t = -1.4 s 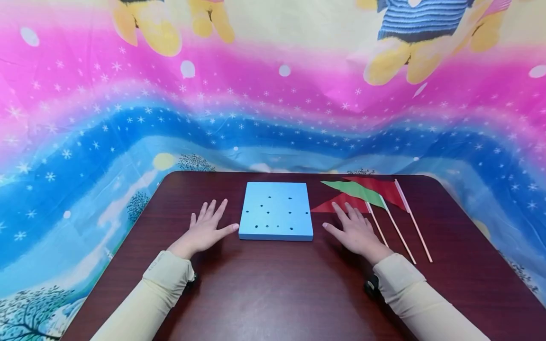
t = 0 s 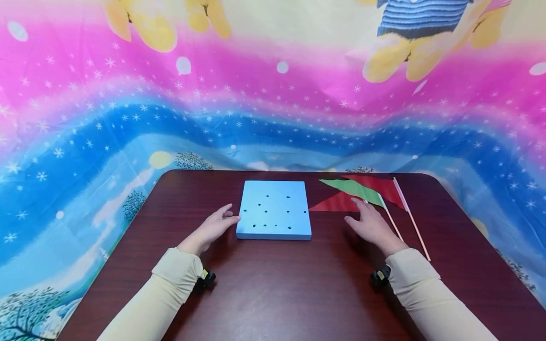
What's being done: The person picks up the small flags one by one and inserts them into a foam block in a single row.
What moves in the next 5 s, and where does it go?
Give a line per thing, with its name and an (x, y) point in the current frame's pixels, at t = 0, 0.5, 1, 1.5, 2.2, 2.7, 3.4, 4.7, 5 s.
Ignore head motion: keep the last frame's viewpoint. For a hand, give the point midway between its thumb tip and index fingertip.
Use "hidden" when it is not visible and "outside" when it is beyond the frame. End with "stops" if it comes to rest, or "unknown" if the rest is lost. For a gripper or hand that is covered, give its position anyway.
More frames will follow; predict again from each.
red pennant flag on a wooden stick: (346, 203) (346, 203) (346, 203) (346, 203) (355, 203) (350, 202) (340, 194) (339, 161) (336, 157)
right hand: (354, 208) (372, 215) (382, 223) (383, 225) (383, 229) (379, 227) (367, 220) (350, 197) (342, 194)

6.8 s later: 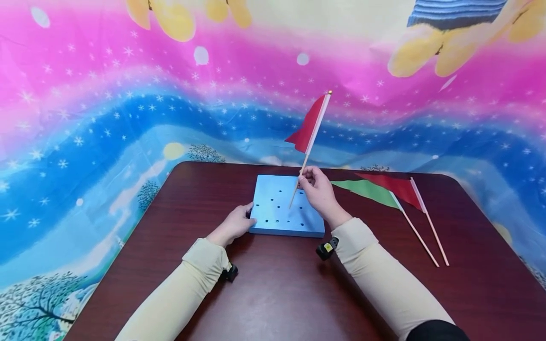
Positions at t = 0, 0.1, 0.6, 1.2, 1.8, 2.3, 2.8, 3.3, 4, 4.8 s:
red pennant flag on a wooden stick: (305, 138) (303, 138) (292, 139) (278, 141) (267, 146) (255, 151) (254, 145) stops
right hand: (302, 175) (300, 174) (289, 174) (274, 175) (265, 178) (260, 184) (265, 185) (277, 186) (304, 184) (331, 188)

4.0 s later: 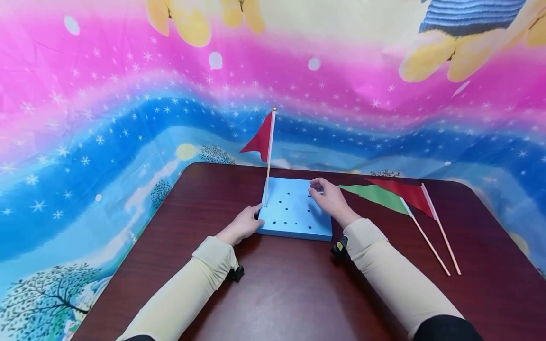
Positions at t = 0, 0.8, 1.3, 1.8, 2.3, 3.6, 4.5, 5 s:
right hand: (313, 187) (340, 192) (360, 195) (382, 203) (411, 213) (427, 234) unknown

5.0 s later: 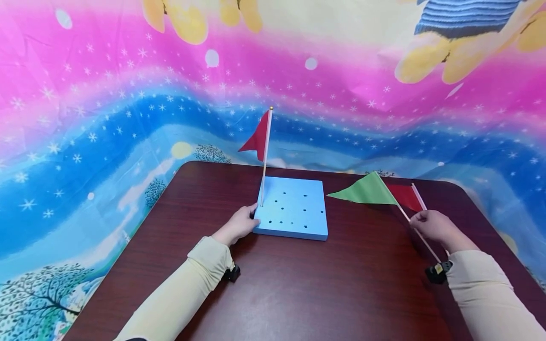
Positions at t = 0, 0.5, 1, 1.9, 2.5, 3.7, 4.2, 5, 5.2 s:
green pennant flag on a wooden stick: hidden (370, 188) (373, 168) (368, 157) (347, 154) (319, 147) (318, 147) (303, 152) (295, 152)

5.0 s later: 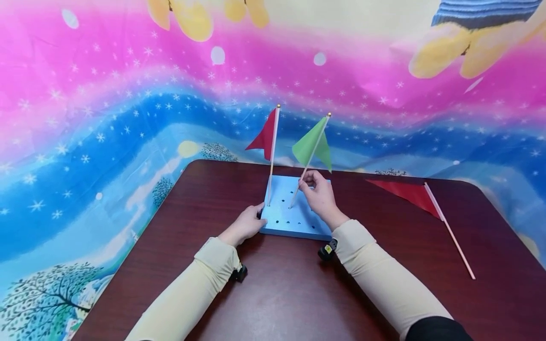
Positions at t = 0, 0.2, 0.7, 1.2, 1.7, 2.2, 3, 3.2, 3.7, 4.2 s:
right hand: (302, 181) (300, 181) (301, 182) (315, 185) (334, 188) (352, 190) (381, 196) (387, 197) (410, 203) (433, 213)

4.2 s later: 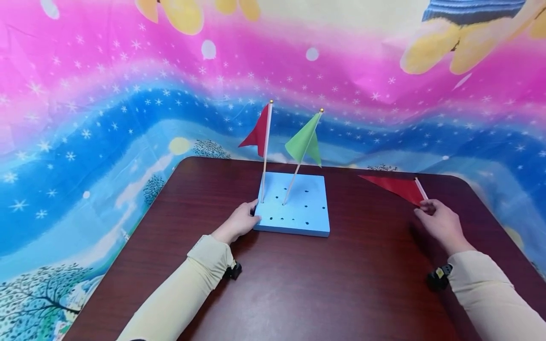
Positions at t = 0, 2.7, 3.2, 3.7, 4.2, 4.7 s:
red pennant flag on a wooden stick: (412, 192) hidden hidden (409, 178) (400, 159) (389, 148)

